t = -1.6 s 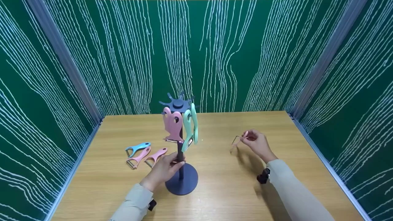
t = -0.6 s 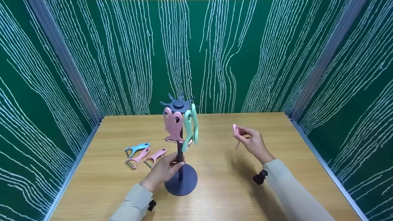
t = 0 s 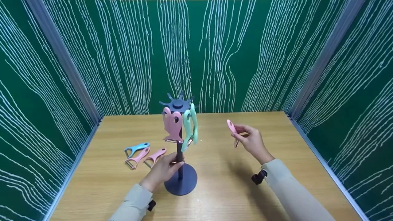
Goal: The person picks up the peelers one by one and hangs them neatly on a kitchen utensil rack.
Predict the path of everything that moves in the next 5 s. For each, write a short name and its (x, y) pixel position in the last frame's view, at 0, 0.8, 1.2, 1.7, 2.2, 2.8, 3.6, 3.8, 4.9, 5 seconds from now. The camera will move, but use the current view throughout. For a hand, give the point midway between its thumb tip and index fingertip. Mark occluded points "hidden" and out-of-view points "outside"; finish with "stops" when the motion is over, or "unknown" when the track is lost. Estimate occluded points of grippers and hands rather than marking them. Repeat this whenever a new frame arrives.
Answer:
pink peeler: (234, 132) (226, 129) (223, 126) (218, 122) (214, 116) (209, 109) (199, 106) (198, 108) (197, 114) (197, 116)
right hand: (240, 129) (233, 128) (230, 125) (226, 120) (221, 115) (216, 108) (206, 106) (206, 107) (210, 115) (212, 117)

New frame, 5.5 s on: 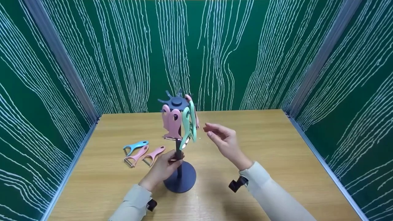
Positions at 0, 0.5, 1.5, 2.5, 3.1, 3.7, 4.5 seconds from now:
left hand: (191, 157) (188, 155) (165, 152) (158, 148) (162, 147) (163, 150) (164, 151)
right hand: (214, 128) (211, 137) (195, 151) (183, 155) stops

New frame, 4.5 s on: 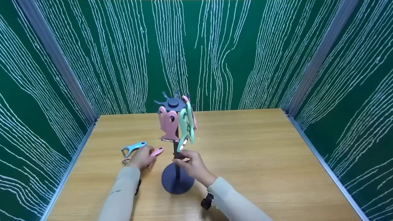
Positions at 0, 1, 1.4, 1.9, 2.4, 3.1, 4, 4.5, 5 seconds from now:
pink peeler: (155, 153) (154, 150) (154, 150) (154, 147) (152, 138) (147, 128) (145, 118) (146, 111) (148, 111)
left hand: (163, 152) (163, 149) (163, 149) (164, 144) (161, 137) (156, 128) (153, 117) (154, 111) (157, 111)

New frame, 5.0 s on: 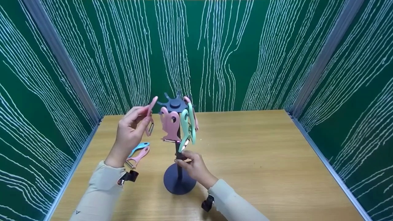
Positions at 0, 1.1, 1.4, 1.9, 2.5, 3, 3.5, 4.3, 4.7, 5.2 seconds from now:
pink peeler: (150, 112) (159, 117) (160, 118) (162, 122) stops
left hand: (159, 112) (168, 117) (170, 119) (171, 125) (171, 126) (168, 127) (162, 130) (158, 136) (158, 139) (156, 143)

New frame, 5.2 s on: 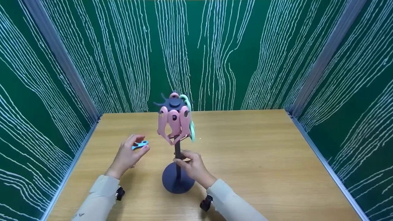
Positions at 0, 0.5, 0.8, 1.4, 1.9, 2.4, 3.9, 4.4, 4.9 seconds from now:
pink peeler: (146, 148) (146, 148) (146, 148) (146, 148) (146, 148) (141, 152) (140, 159) (141, 158) (141, 154)
left hand: (156, 141) (156, 143) (155, 144) (150, 146) (147, 150) (146, 153) (149, 158) (151, 157) (154, 151)

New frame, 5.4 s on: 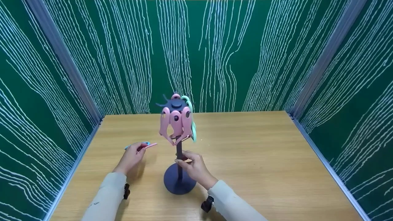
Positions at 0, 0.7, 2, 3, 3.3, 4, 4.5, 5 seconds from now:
pink peeler: (145, 148) (144, 140) (149, 125) (147, 115) (148, 114) (154, 116) (160, 119) (164, 121)
left hand: (155, 146) (154, 138) (158, 125) (155, 115) (156, 114) (163, 116) (169, 121) (172, 125)

